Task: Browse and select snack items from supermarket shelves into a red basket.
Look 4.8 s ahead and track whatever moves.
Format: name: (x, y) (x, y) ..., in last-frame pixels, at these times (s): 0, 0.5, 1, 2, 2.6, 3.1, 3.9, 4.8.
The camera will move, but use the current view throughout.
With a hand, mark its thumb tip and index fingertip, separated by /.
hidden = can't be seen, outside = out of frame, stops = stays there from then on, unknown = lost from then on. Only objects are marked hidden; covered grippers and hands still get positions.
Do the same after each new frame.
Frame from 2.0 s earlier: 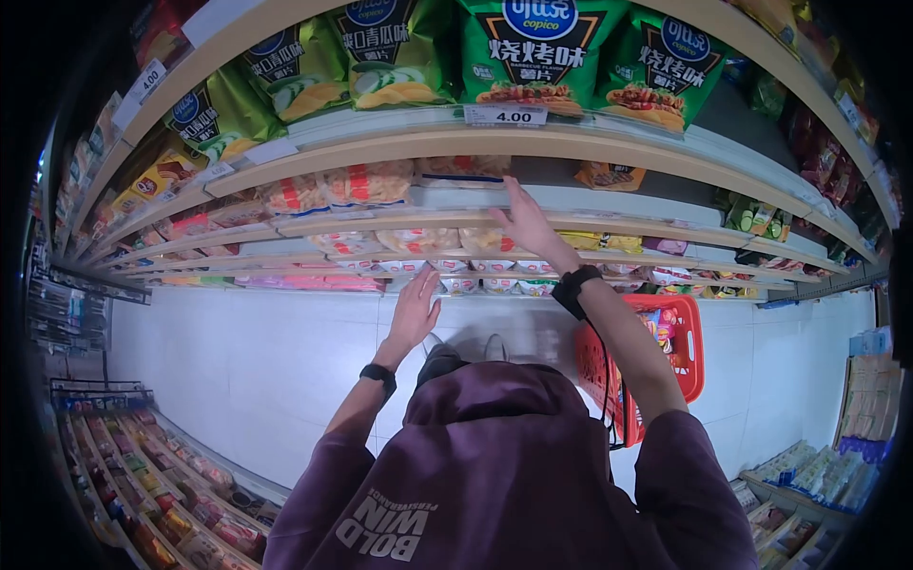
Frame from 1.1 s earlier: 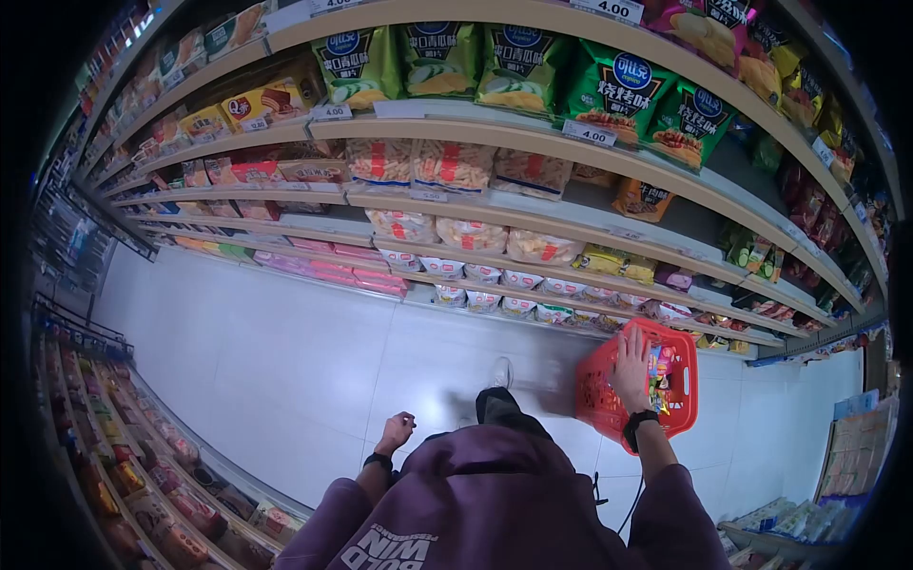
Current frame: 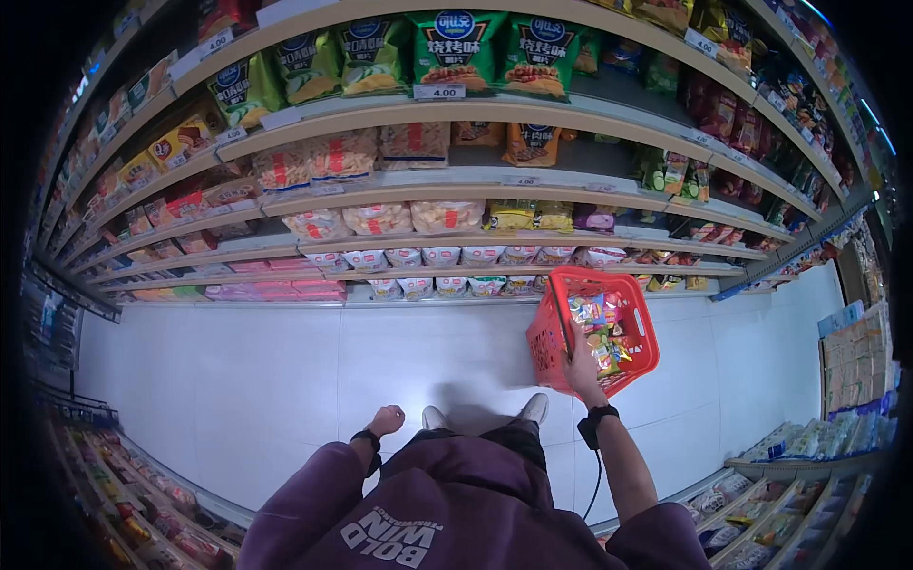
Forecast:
left hand: (403, 416)/(400, 415) (570, 310)/(552, 299) (571, 303)/(557, 303) (383, 428)/(380, 435) (424, 341)/(420, 342) (397, 420)/(392, 424) (404, 382)/(400, 382) (399, 387)/(394, 388)
right hand: (564, 354)/(576, 320) (572, 360)/(577, 325) (589, 362)/(579, 329) (513, 223)/(524, 217) (536, 214)/(545, 218) (535, 225)/(552, 219) (495, 214)/(505, 208) (531, 216)/(548, 204)

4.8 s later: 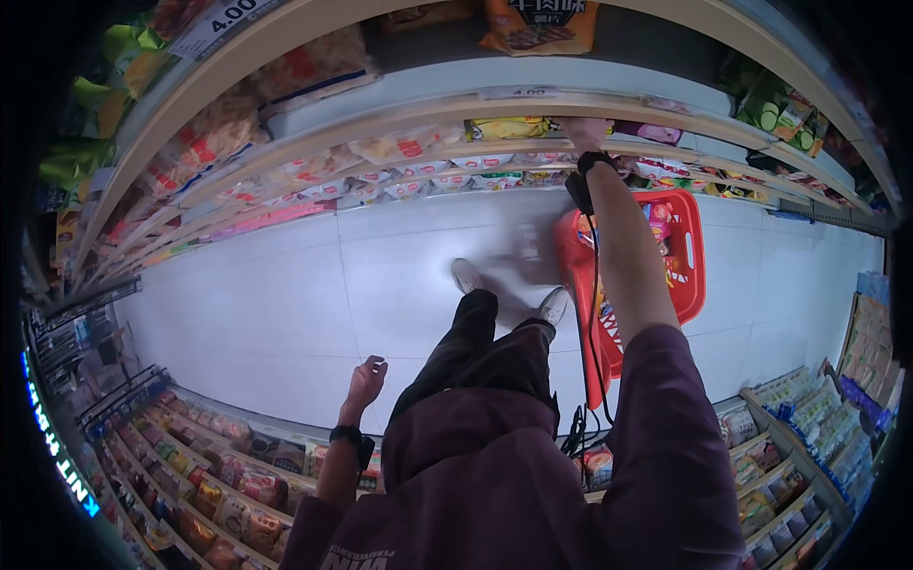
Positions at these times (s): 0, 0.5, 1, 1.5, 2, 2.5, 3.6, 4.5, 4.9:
red shopping basket: (638, 271) (638, 271) (638, 271) (641, 281) (650, 281) (643, 271) (661, 291) (640, 327) (640, 327)
golden-orange Copico beef chip bag: (601, 289) (601, 289) (601, 289) (601, 289) (601, 289) (604, 285) (635, 300) (632, 284) (484, 334)
left hand: (384, 365)/(381, 361) (388, 356)/(384, 355) (492, 317)/(488, 303) (612, 337)/(602, 337) (602, 340)/(606, 333) (592, 345)/(597, 327) (603, 340)/(600, 331) (622, 332)/(618, 303) (461, 451)/(443, 359)
right hand: (551, 112)/(580, 92) (573, 149)/(595, 126) (638, 336)/(640, 322) (623, 350)/(623, 347) (621, 322)/(622, 316) (596, 279)/(594, 274) (664, 304)/(665, 301) (739, 362)/(724, 360) (658, 422)/(630, 407)

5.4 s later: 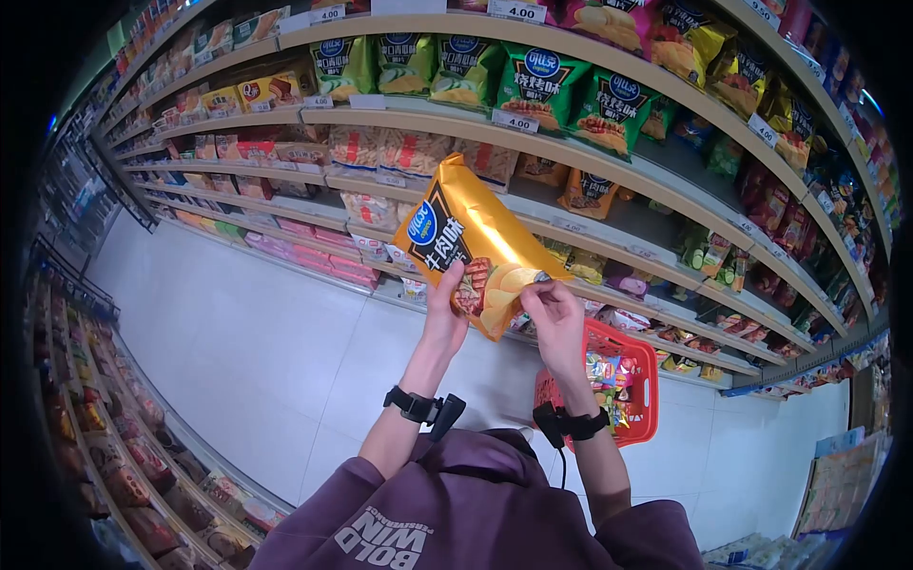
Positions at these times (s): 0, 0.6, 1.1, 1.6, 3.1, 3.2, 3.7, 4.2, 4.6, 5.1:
golden-orange Copico beef chip bag: (471, 249) (475, 279) (463, 286) (466, 286) (462, 358) (462, 360) (472, 363) (468, 375) (481, 376) (486, 387)
left hand: (451, 264)/(461, 249) (452, 281)/(452, 264) (443, 286)/(438, 270) (458, 293)/(444, 271) (457, 377)/(452, 333) (457, 381)/(453, 335) (462, 383)/(458, 331) (461, 396)/(459, 343) (475, 399)/(472, 341) (484, 408)/(486, 357)
right hand: (522, 297)/(523, 291) (519, 339)/(524, 337) (530, 332)/(527, 336) (546, 338)/(541, 334) (542, 334)/(534, 326) (540, 335)/(534, 329) (547, 325)/(541, 330) (513, 348)/(515, 345) (526, 335)/(527, 338) (491, 343)/(495, 337)

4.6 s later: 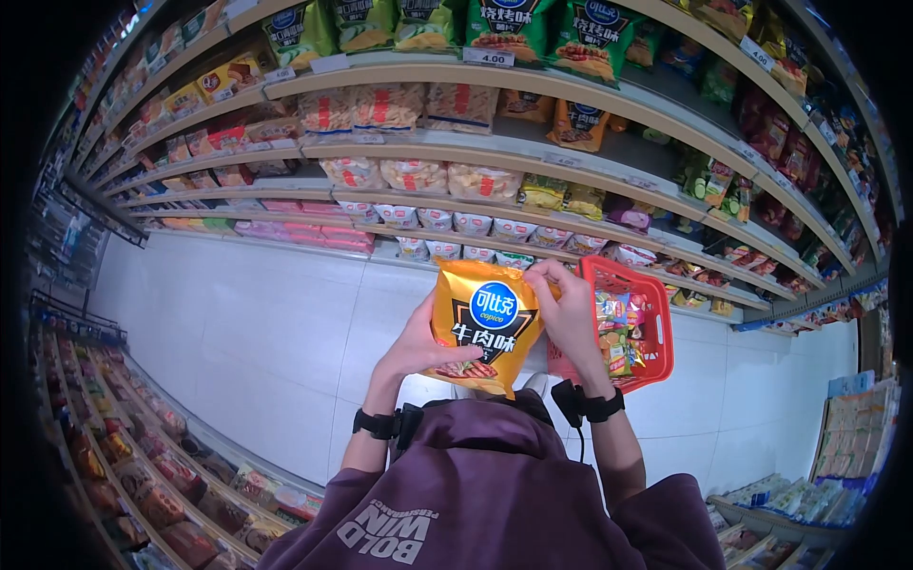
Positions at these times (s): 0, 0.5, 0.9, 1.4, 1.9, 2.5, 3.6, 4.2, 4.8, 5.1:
golden-orange Copico beef chip bag: (485, 326) (492, 339) (492, 332) (447, 303) (475, 303) (472, 299) (475, 292) (475, 289) (475, 317) (479, 310)
left hand: (481, 353)/(470, 289) (493, 362)/(488, 306) (493, 361)/(487, 306) (445, 309)/(436, 285) (472, 322)/(463, 296) (459, 308)/(447, 284) (469, 326)/(452, 283) (473, 322)/(458, 281) (447, 297)/(451, 289) (436, 292)/(442, 276)
right hand: (528, 277)/(529, 280) (490, 290)/(494, 282) (496, 275)/(498, 279) (497, 302)/(518, 267) (490, 311)/(497, 283) (473, 326)/(498, 277) (484, 325)/(493, 289) (488, 316)/(495, 280) (498, 330)/(498, 282) (507, 341)/(503, 289)

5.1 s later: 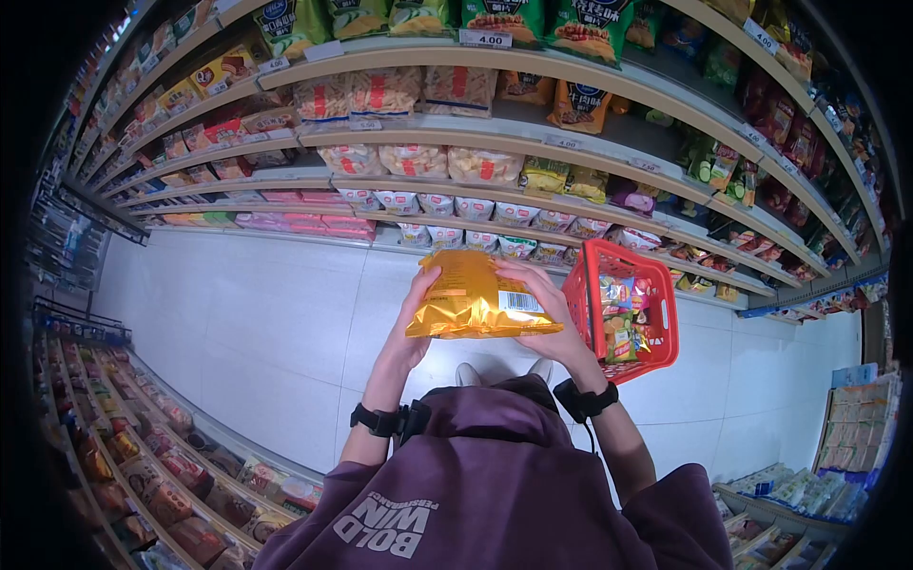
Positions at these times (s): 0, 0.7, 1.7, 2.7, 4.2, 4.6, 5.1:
golden-orange Copico beef chip bag: (479, 295) (475, 294) (485, 261) (449, 304) (529, 106) stops
left hand: (434, 278)/(441, 261) (428, 278)/(435, 260) (457, 289)/(454, 257) (431, 293)/(433, 293) (520, 105)/(513, 87) (518, 101)/(505, 94) (513, 107)/(505, 92)
right hand: (508, 327)/(503, 273) (508, 327)/(500, 274) (518, 281)/(501, 262) (460, 281)/(460, 284) (539, 114)/(552, 97) (547, 115)/(556, 112) (553, 111)/(561, 108)

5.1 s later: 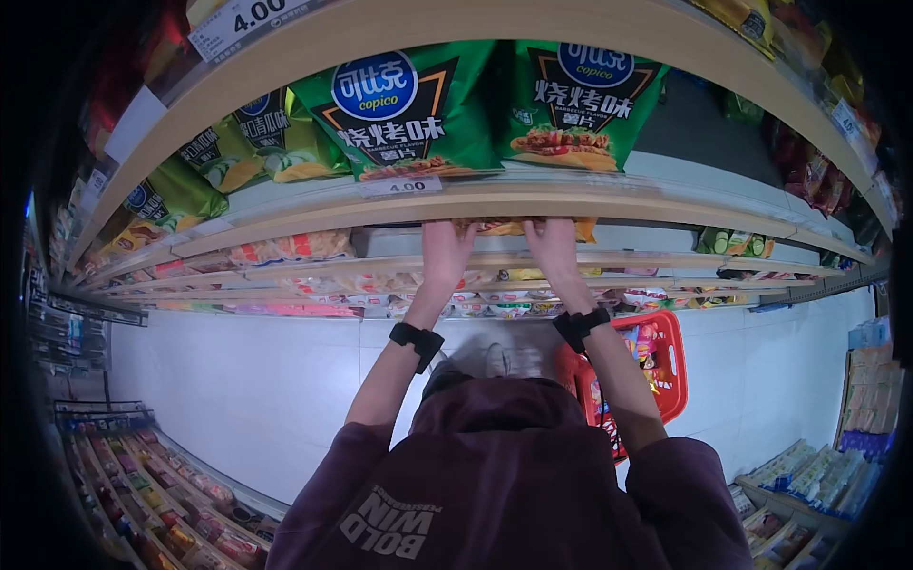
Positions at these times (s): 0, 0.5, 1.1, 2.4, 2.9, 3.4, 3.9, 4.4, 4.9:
orange Copico beef chip bag: (582, 229) (568, 223) (567, 224) (562, 224) (558, 223) (557, 222) (558, 224) (554, 223) (552, 220)
left hand: (471, 226)/(457, 204) (501, 240)/(494, 208) (483, 233)/(479, 211) (482, 228)/(478, 208) (498, 228)/(479, 206) (496, 225)/(476, 202) (497, 235)/(478, 208) (483, 231)/(480, 192) (486, 231)/(468, 196)
right hand: (525, 218)/(536, 208) (566, 223)/(578, 209) (579, 220)/(586, 206) (579, 219)/(578, 210) (568, 219)/(567, 208) (588, 197)/(596, 190) (573, 222)/(587, 203) (558, 233)/(563, 201) (555, 230)/(564, 202)

